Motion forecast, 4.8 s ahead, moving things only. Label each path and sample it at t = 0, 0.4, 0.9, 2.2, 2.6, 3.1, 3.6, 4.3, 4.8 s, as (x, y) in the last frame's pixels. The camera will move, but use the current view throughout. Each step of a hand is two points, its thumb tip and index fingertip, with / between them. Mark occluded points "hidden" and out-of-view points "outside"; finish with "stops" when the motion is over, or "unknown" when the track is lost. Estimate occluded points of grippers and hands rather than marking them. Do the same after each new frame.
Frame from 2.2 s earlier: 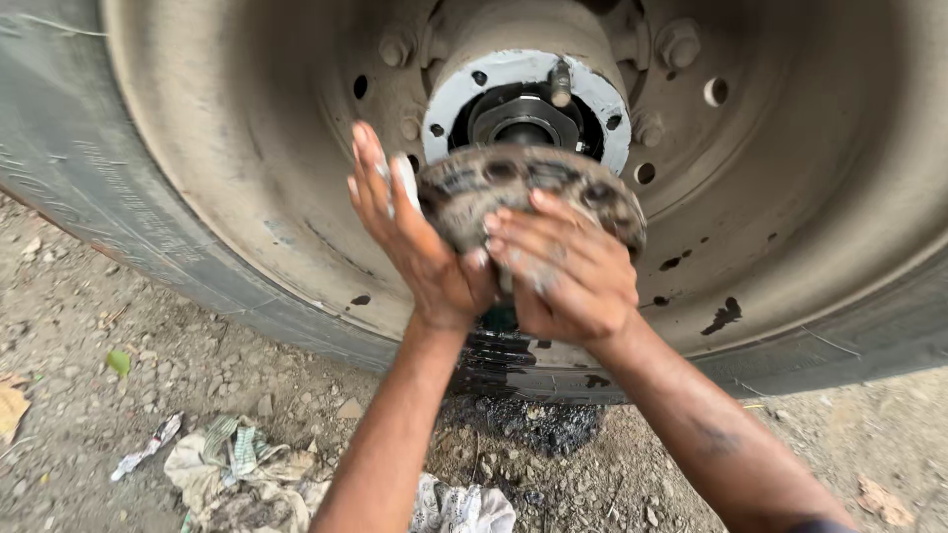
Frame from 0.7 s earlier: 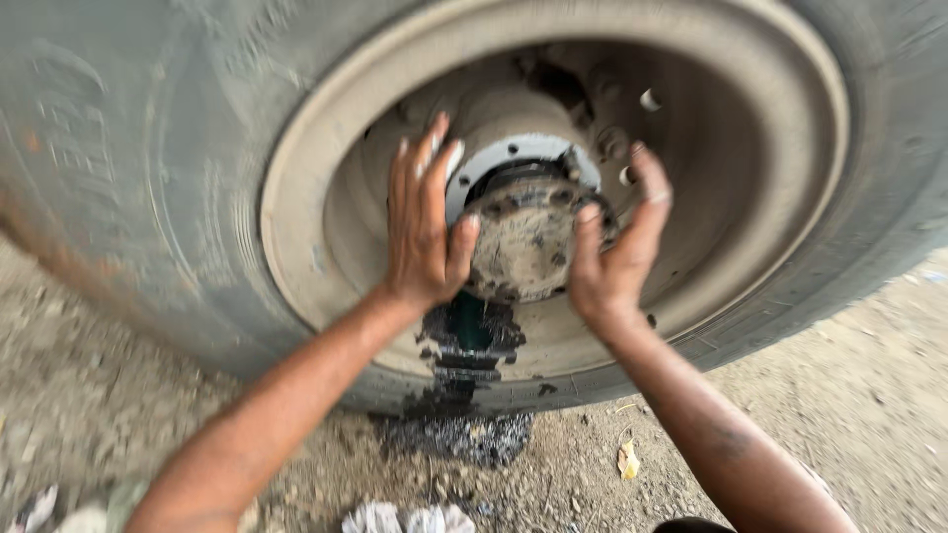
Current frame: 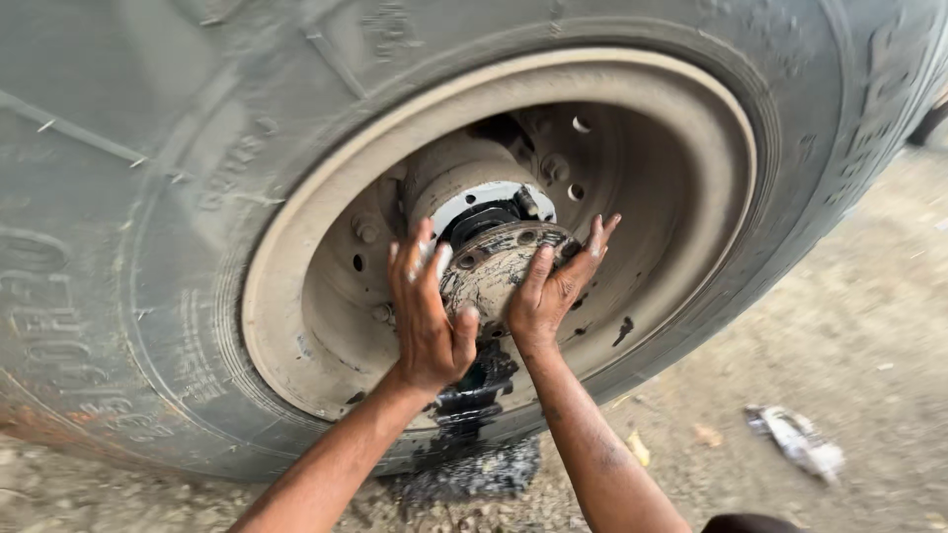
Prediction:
axle shaft with round metal flange: (507, 278) (531, 265) hidden (531, 278) (534, 277) hidden hidden (514, 289) (524, 283)
left hand: (469, 309)/(443, 247) (524, 339)/(507, 270) (526, 332)/(504, 279) (546, 330)/(534, 266) (544, 326)/(517, 245) (593, 295)/(576, 245) (527, 311)/(520, 275) (511, 301)/(500, 265) (510, 301)/(491, 261)
right hand: (547, 244)/(602, 215) (557, 246)/(615, 226) (577, 269)/(618, 260) (562, 275)/(600, 267) (536, 296)/(585, 263) (616, 308)/(650, 268) (589, 276)/(619, 237) (527, 293)/(567, 253) (534, 280)/(588, 244)

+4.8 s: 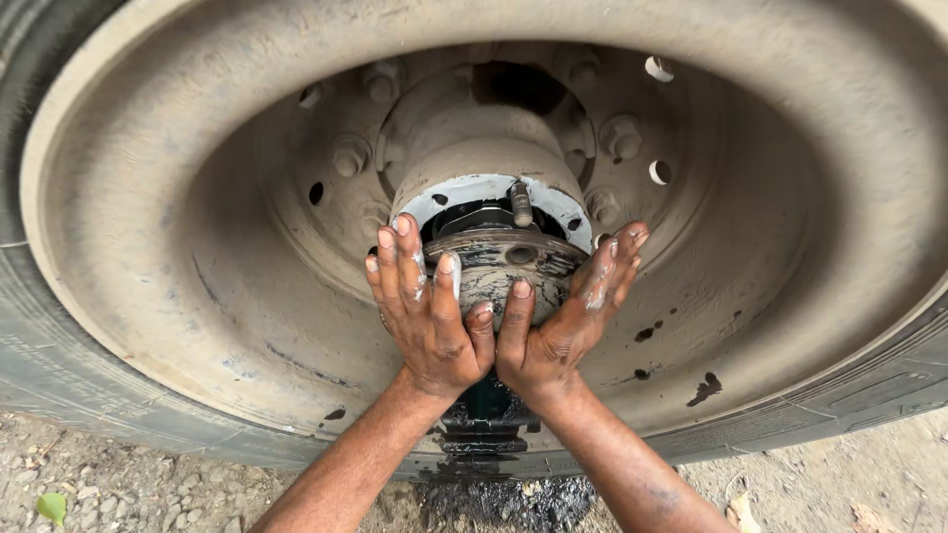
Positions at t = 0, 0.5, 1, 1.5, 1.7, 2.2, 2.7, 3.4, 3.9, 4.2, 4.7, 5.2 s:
axle shaft with round metal flange: (496, 287) (474, 285) (477, 278) (479, 261) (472, 265) (481, 271) (519, 303) (470, 290) (476, 307) (486, 312) (472, 297) (489, 302)
left hand: (479, 307)/(443, 252) (483, 313)/(440, 268) (483, 314)/(435, 270) (466, 308)/(388, 263) (463, 309)/(377, 260) (493, 311)/(465, 286) (491, 326)/(443, 295) (442, 337)/(366, 302) (458, 345)/(397, 306) (491, 374)/(483, 360) (457, 347)/(376, 319) (483, 349)/(474, 338)
right hand: (525, 281)/(609, 239) (519, 279)/(607, 238) (523, 282)/(609, 244) (515, 269)/(603, 232) (511, 273)/(586, 240) (535, 286)/(600, 266) (572, 310)/(668, 300) (510, 305)/(559, 274) (495, 334)/(500, 332) (528, 348)/(545, 348) (488, 332)/(498, 338) (494, 344)/(524, 341)

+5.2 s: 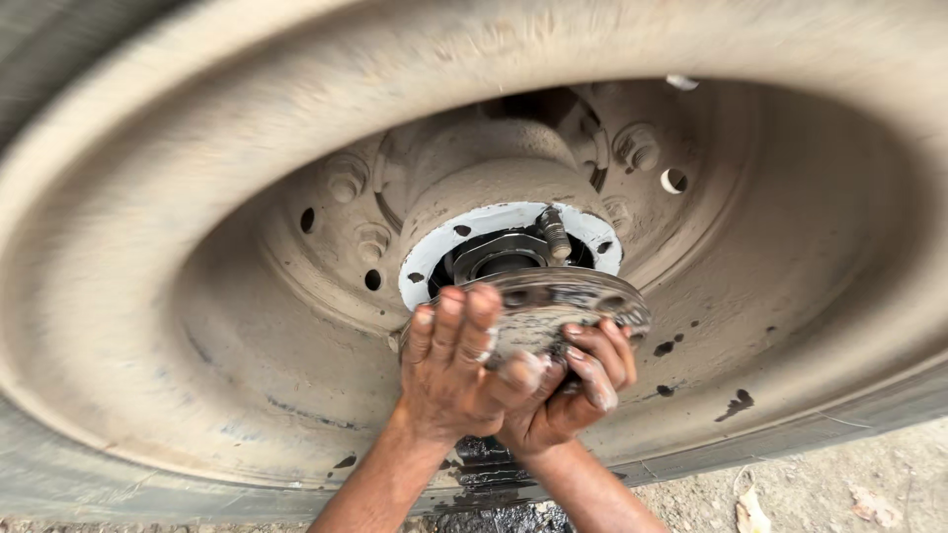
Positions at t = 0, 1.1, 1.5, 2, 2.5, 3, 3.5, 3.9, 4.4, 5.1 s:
axle shaft with round metal flange: (526, 326) (511, 344) (507, 352) (508, 314) (510, 306) (500, 304) (490, 305) (479, 323) (457, 351) (478, 328)
left hand: (520, 376)/(527, 370) (513, 362)/(454, 295) (500, 372)/(457, 325) (506, 377)/(472, 363) (503, 362)/(511, 351) (488, 362)/(455, 340) (487, 357)/(466, 329) (476, 369)/(454, 330) (371, 353)/(296, 279) (379, 332)/(305, 273)
right hand: (533, 369)/(565, 364) (541, 321)/(599, 289) (549, 340)/(619, 306) (543, 348)/(619, 296) (514, 349)/(562, 296) (498, 348)/(492, 313) (520, 334)/(530, 299) (495, 352)/(493, 313) (559, 323)/(617, 237) (587, 303)/(630, 226)

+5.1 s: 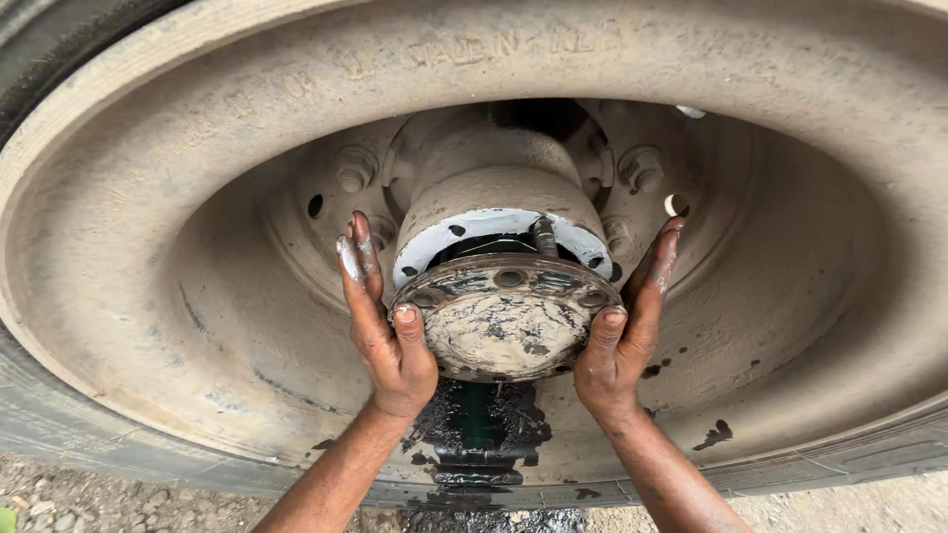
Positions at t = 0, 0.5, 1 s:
axle shaft with round metal flange: (504, 320) (498, 336) (469, 361)
left hand: (406, 309)/(341, 240) (395, 321)/(330, 239) (362, 337)/(303, 245)
right hand: (616, 312)/(672, 240) (580, 309)/(611, 266) (554, 319)/(592, 281)

